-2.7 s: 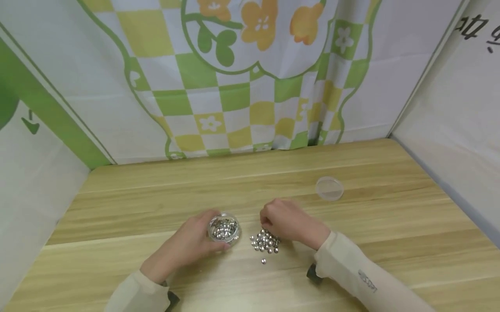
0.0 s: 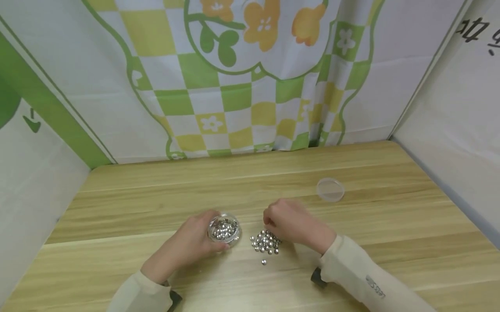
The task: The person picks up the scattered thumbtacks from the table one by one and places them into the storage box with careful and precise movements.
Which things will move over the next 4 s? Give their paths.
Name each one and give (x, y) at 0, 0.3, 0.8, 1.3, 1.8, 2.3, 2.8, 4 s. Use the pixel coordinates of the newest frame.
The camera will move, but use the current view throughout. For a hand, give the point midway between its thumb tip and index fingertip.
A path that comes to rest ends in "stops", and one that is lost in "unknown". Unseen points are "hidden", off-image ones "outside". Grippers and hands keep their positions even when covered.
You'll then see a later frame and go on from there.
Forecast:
silver thumbtack: (266, 226) (267, 227) (234, 214) (222, 215) hidden hidden hidden hidden
silver thumbtack: hidden hidden hidden hidden hidden (267, 229) (267, 230) (231, 219)
right hand: (263, 225) (263, 226) (229, 213) (217, 213) (246, 218) (261, 228) (263, 229) (227, 217)

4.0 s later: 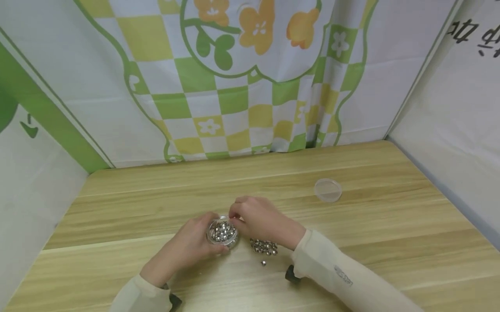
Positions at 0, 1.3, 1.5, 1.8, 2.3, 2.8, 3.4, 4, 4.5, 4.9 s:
silver thumbtack: hidden (268, 232) (256, 225) (229, 221) (222, 220) hidden hidden hidden hidden hidden
silver thumbtack: hidden hidden hidden hidden hidden hidden (276, 233) (271, 230) (227, 223) (216, 225)
right hand: (225, 219) (263, 230) (250, 224) (224, 221) (217, 220) (253, 221) (269, 231) (264, 230) (223, 223) (212, 224)

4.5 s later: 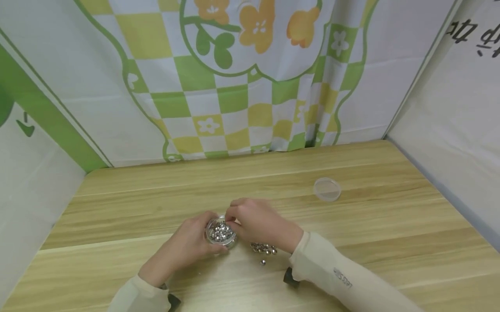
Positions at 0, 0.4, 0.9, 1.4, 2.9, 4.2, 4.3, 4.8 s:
silver thumbtack: (227, 223) (215, 225) hidden hidden hidden hidden hidden hidden
right hand: (222, 223) (211, 224) (214, 224) (254, 225) (247, 226) (237, 221) (245, 221) (267, 234)

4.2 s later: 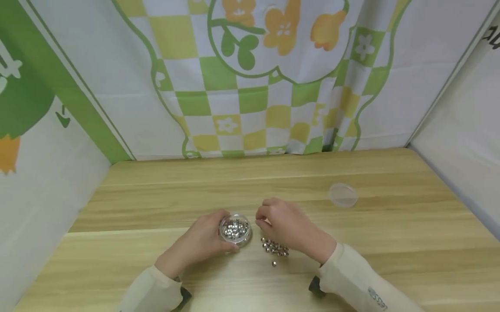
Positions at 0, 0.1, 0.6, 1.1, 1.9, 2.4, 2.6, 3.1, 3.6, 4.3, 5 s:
silver thumbtack: hidden hidden hidden (288, 240) (238, 221) (234, 219) hidden hidden hidden hidden hidden
silver thumbtack: hidden hidden hidden hidden hidden hidden hidden hidden (272, 233) (234, 213) hidden
right hand: (251, 220) (260, 221) (281, 235) (281, 239) (233, 221) (227, 220) (233, 220) (262, 226) (269, 231) (229, 213) (235, 215)

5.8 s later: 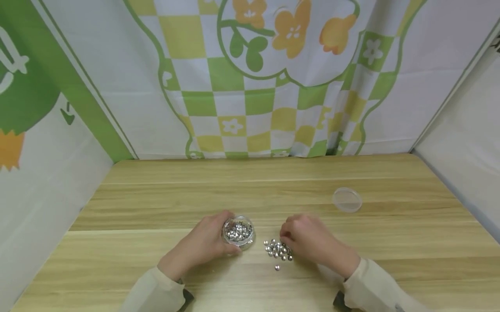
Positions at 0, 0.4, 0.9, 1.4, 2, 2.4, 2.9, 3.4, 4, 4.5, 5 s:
silver thumbtack: hidden (280, 235) (243, 217) (242, 217) hidden hidden hidden hidden hidden hidden hidden
silver thumbtack: hidden hidden hidden hidden hidden (274, 240) (251, 221) (234, 218) hidden hidden hidden
silver thumbtack: hidden hidden hidden hidden hidden hidden hidden hidden hidden (265, 242) (250, 223)

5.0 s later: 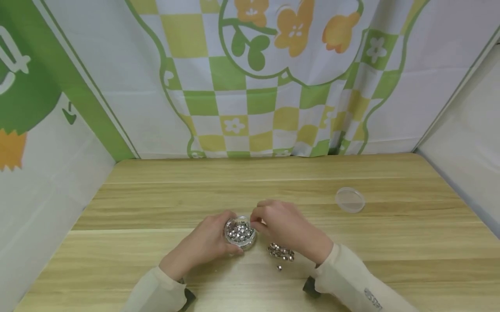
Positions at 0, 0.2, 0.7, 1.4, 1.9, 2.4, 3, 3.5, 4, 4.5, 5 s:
silver thumbtack: (252, 224) (233, 230) hidden hidden hidden hidden hidden hidden hidden hidden hidden
silver thumbtack: hidden hidden hidden (278, 254) (268, 243) (243, 222) hidden hidden hidden hidden hidden
silver thumbtack: (279, 268) (279, 268) (279, 268) (279, 268) (279, 268) (279, 268) (279, 268) (280, 268) (268, 248) (244, 220) hidden
right hand: (242, 224) (228, 229) (242, 237) (272, 253) (262, 242) (237, 222) (257, 241) (272, 265) (262, 247) (238, 219) (243, 221)

